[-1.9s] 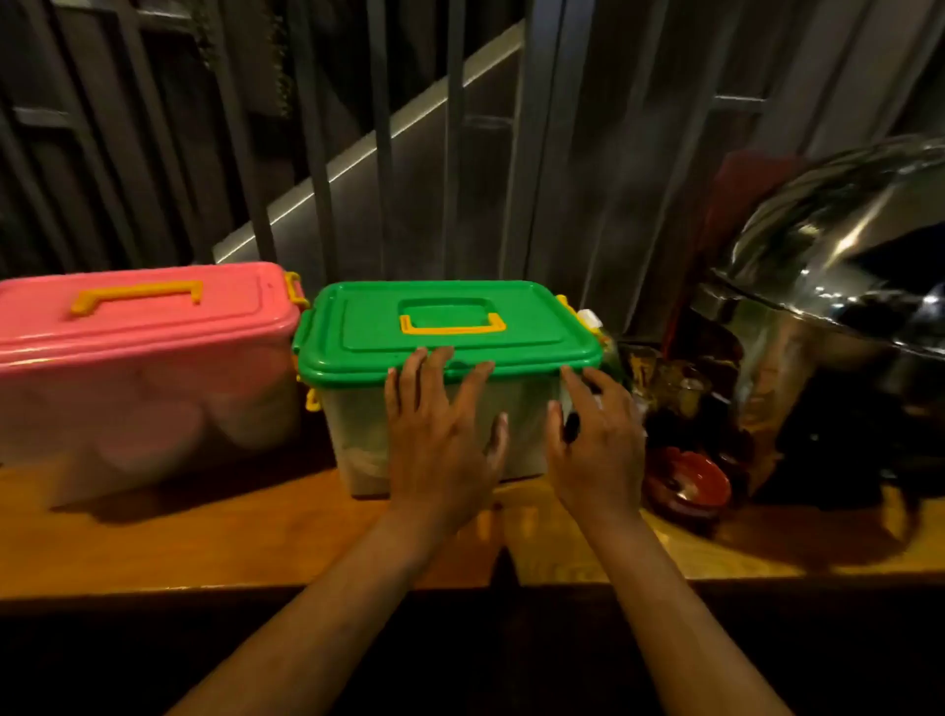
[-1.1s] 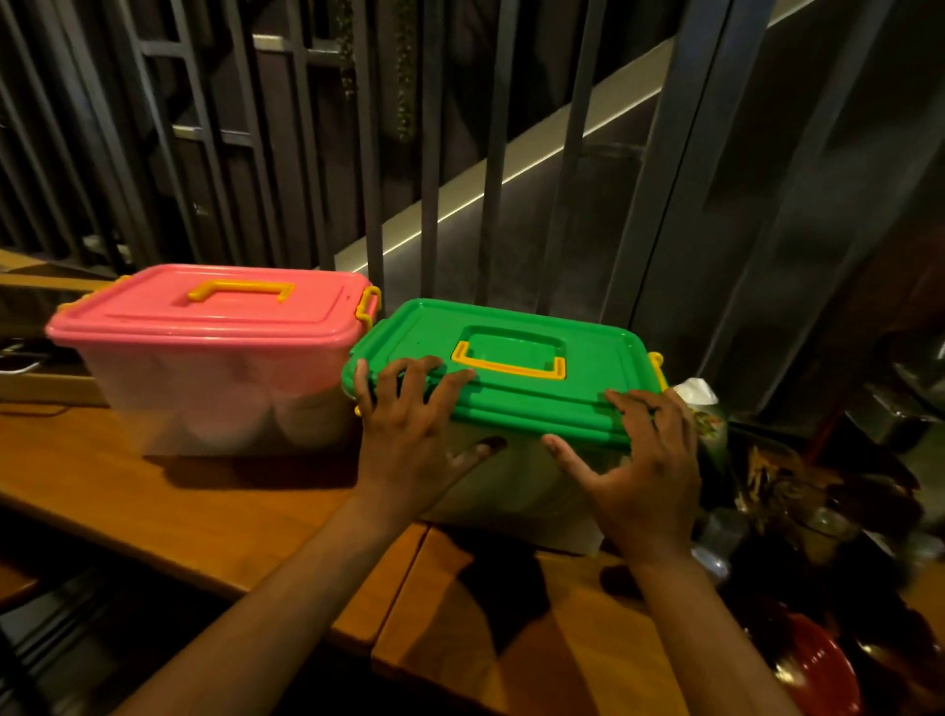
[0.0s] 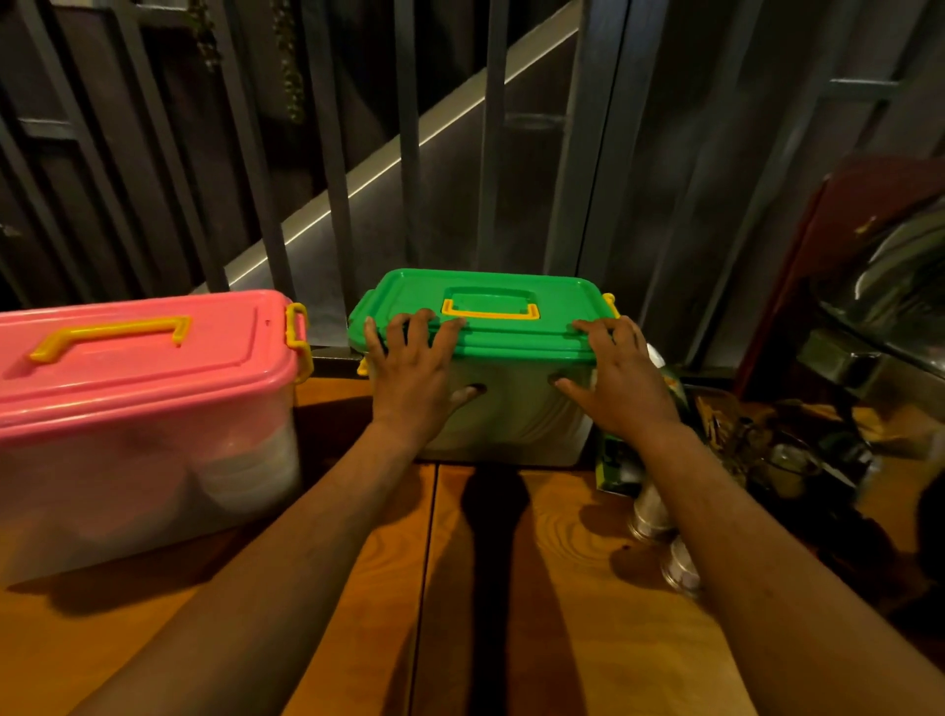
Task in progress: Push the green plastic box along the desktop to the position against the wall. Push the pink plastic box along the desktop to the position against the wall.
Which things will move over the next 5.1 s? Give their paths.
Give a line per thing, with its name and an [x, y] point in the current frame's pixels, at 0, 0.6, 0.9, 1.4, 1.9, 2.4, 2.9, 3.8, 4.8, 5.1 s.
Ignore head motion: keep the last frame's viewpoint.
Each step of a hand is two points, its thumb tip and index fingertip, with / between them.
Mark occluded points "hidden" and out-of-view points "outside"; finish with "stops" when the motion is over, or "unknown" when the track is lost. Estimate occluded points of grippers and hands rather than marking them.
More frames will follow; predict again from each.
pink-lidded plastic box: [136, 421] [136, 421] [136, 421] [136, 421] [136, 421] [143, 409] [204, 372] [215, 367] [264, 341] [267, 342]
left hand: [479, 389]/[454, 321] [484, 374]/[459, 312] [484, 377]/[462, 309] [380, 379]/[371, 341] [128, 417]/[87, 375] [68, 418]/[35, 378] [120, 369]/[113, 335] [136, 363]/[114, 327] [180, 339]/[167, 299] [182, 340]/[167, 298]
right hand: [555, 379]/[580, 324] [556, 367]/[580, 314] [553, 366]/[579, 312] [481, 374]/[507, 334] [221, 405]/[239, 354] [133, 409]/[194, 362] [168, 376]/[231, 339] [180, 363]/[234, 332] [212, 332]/[261, 305] [207, 337]/[259, 305]

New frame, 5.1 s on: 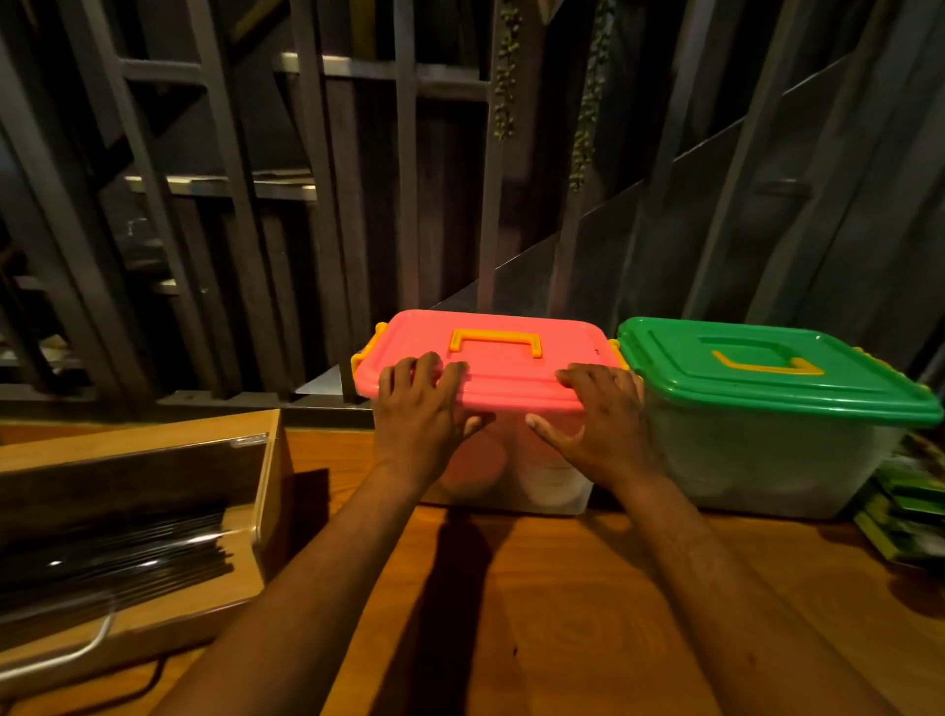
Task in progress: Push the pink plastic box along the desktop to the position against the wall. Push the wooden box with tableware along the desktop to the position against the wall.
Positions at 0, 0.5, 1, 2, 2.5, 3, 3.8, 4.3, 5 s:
wooden box with dark chopsticks: [130, 546] [130, 546] [130, 546] [130, 546] [130, 546] [130, 546] [117, 542] [200, 510] [230, 467]
left hand: [484, 416]/[452, 369] [484, 414]/[451, 368] [485, 415]/[453, 369] [486, 415]/[456, 369] [469, 423]/[451, 361] [225, 522]/[219, 478] outside [55, 541]/outside [168, 486]/[103, 439]
right hand: [533, 415]/[559, 376] [538, 421]/[558, 378] [540, 419]/[560, 377] [543, 417]/[562, 375] [520, 424]/[541, 378] [325, 507]/[333, 465] [157, 592]/[198, 506] [241, 563]/[279, 492] [270, 502]/[310, 442]

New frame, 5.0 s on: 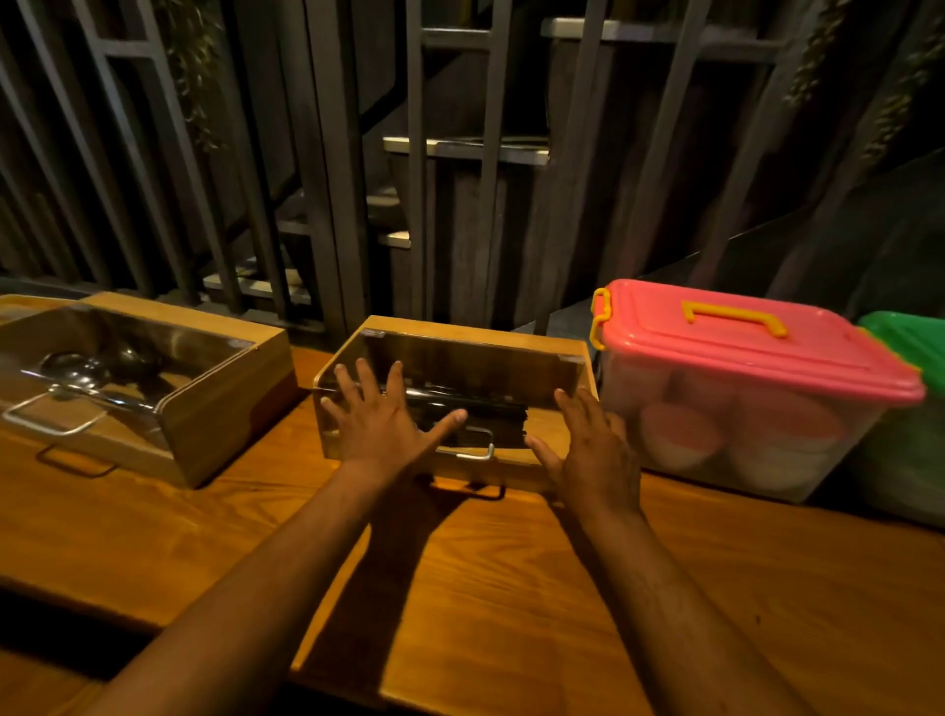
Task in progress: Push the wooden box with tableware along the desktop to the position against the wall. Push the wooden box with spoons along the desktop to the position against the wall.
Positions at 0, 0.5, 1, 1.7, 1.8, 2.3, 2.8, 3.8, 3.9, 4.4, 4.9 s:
wooden box with dark chopsticks: [465, 402] [478, 390] [479, 388] [482, 377] [483, 375] [486, 374] [494, 376] stops
left hand: [454, 406]/[392, 359] [470, 398]/[409, 346] [472, 395]/[411, 345] [476, 381]/[419, 335] [480, 380]/[420, 335] [477, 379]/[423, 331] [442, 414]/[427, 373] outside outside outside [57, 401]/[62, 349]
right hand: [531, 435]/[562, 389] [540, 424]/[571, 385] [541, 415]/[571, 375] [540, 403]/[570, 368] [542, 404]/[574, 369] [544, 402]/[574, 363] [501, 408]/[523, 373] [46, 523]/[118, 452] [10, 503]/[81, 440] [37, 423]/[89, 367] [112, 420]/[134, 366]

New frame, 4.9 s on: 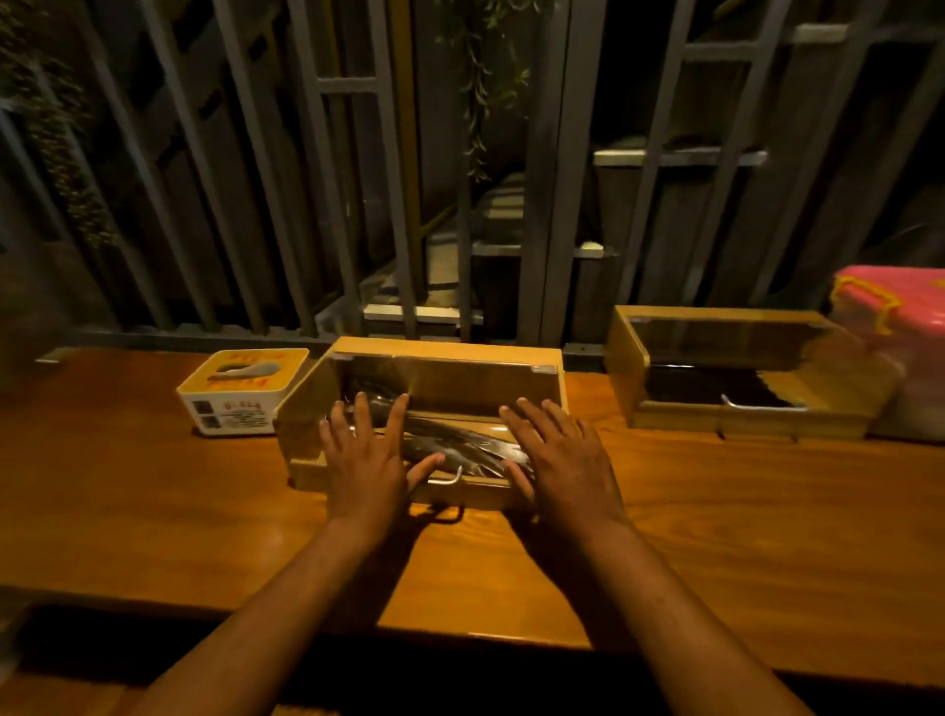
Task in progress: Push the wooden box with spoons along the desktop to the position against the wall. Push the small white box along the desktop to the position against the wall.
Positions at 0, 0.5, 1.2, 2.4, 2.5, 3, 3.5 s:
wooden box with spoons: [431, 419] [488, 396] [514, 369] [529, 364] stops
small white box with yellow lid: [244, 391] [244, 391] [244, 391] [244, 391] [244, 391] [244, 391] [279, 381]
left hand: [444, 450]/[401, 397] [505, 414]/[464, 362] [536, 379]/[496, 336] [439, 391]/[431, 360] [388, 395]/[379, 364] [220, 409]/[202, 374] [250, 405]/[246, 368]
right hand: [506, 461]/[508, 405] [560, 423]/[566, 374] [582, 382]/[585, 340] [475, 382]/[488, 348] [424, 391]/[435, 356] [258, 406]/[272, 365] [286, 414]/[287, 372]

